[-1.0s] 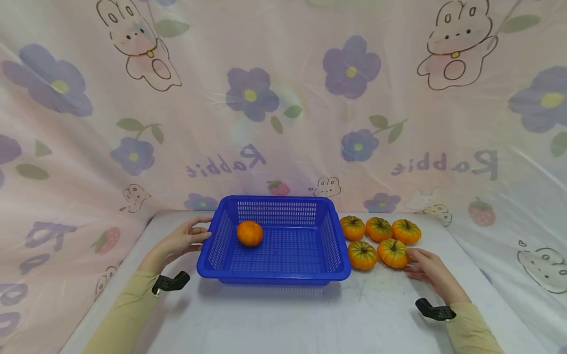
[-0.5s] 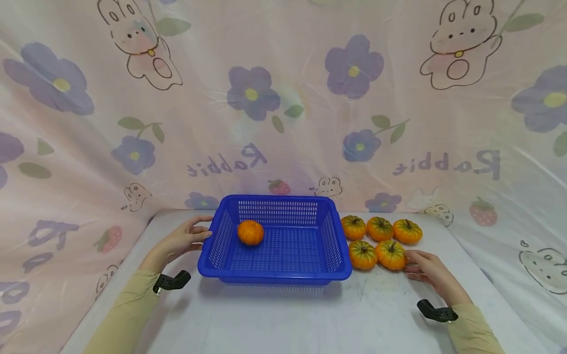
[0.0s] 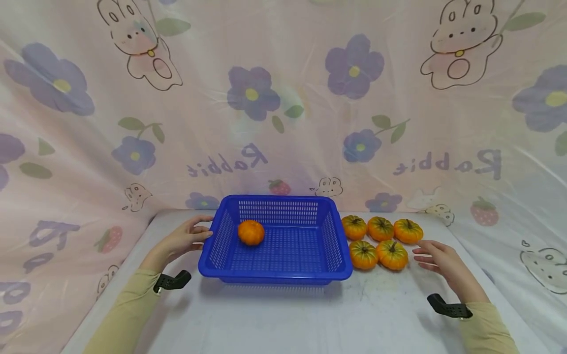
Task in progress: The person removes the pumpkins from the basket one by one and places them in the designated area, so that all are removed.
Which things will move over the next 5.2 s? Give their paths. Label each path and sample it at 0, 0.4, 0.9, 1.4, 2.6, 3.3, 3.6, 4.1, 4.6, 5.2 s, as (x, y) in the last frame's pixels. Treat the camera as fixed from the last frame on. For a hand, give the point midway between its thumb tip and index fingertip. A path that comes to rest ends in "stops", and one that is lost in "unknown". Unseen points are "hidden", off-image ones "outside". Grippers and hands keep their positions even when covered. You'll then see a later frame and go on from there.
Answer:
right hand: (423, 243) (416, 224) (374, 214) (338, 210) (286, 215) (268, 220) (262, 222) (257, 223) (250, 231) (243, 235)

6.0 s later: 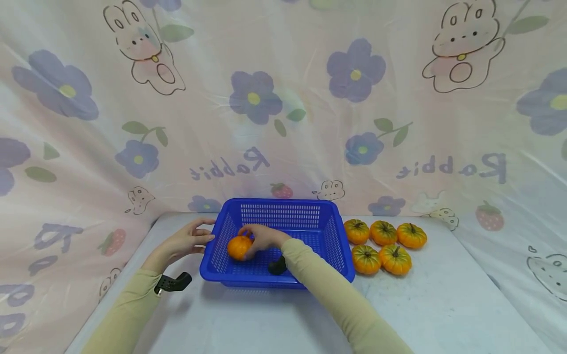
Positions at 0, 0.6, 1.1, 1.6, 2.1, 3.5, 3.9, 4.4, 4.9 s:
small orange pumpkin: (240, 248) (245, 244) (250, 231) (256, 222) (270, 220) (329, 206) (359, 208) (401, 221) (430, 240)
right hand: (242, 249) (246, 242) (252, 228) (260, 215) (272, 211) (338, 196) (368, 199) (414, 213) (447, 229)

